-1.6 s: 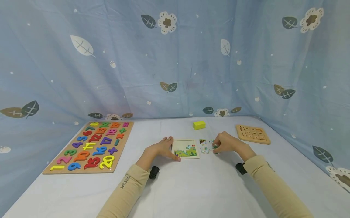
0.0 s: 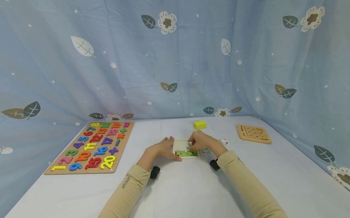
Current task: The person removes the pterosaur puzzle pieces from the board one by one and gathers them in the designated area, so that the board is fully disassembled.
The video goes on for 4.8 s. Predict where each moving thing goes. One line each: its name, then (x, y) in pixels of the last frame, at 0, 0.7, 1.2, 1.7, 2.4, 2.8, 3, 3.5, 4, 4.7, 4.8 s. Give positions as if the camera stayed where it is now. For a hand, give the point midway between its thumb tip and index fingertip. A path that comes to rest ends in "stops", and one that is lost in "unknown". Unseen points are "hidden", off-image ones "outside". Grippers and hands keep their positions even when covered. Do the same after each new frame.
blue and white jigsaw piece with red spot: (190, 147) (190, 146) (190, 143) (203, 143) (222, 144) (224, 147) (226, 148) hidden hidden (227, 150) (227, 150)
right hand: (187, 148) (187, 150) (188, 147) (200, 146) (219, 148) (222, 151) (223, 152) (214, 150) (193, 151) (175, 156) (175, 156)

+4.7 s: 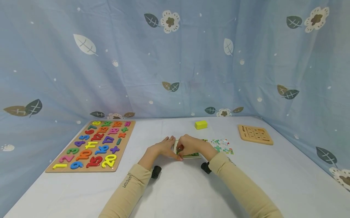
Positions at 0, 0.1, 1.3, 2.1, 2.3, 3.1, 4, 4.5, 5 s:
green jigsaw corner piece with dark patch: hidden hidden (180, 152) (191, 150) (197, 150) (209, 156) stops
right hand: (176, 155) (176, 156) (177, 157) (189, 154) (195, 156) (207, 161) (197, 157) (187, 155) (186, 156)

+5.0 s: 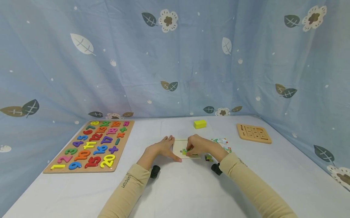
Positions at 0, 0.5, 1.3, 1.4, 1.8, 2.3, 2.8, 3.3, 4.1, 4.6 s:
yellow-green jigsaw edge piece: (185, 152) (186, 150) (202, 150) (206, 151) (214, 154) (218, 158) stops
right hand: (185, 155) (186, 154) (203, 153) (206, 153) (215, 157) (219, 160) (218, 157) (202, 154) (191, 153) unknown

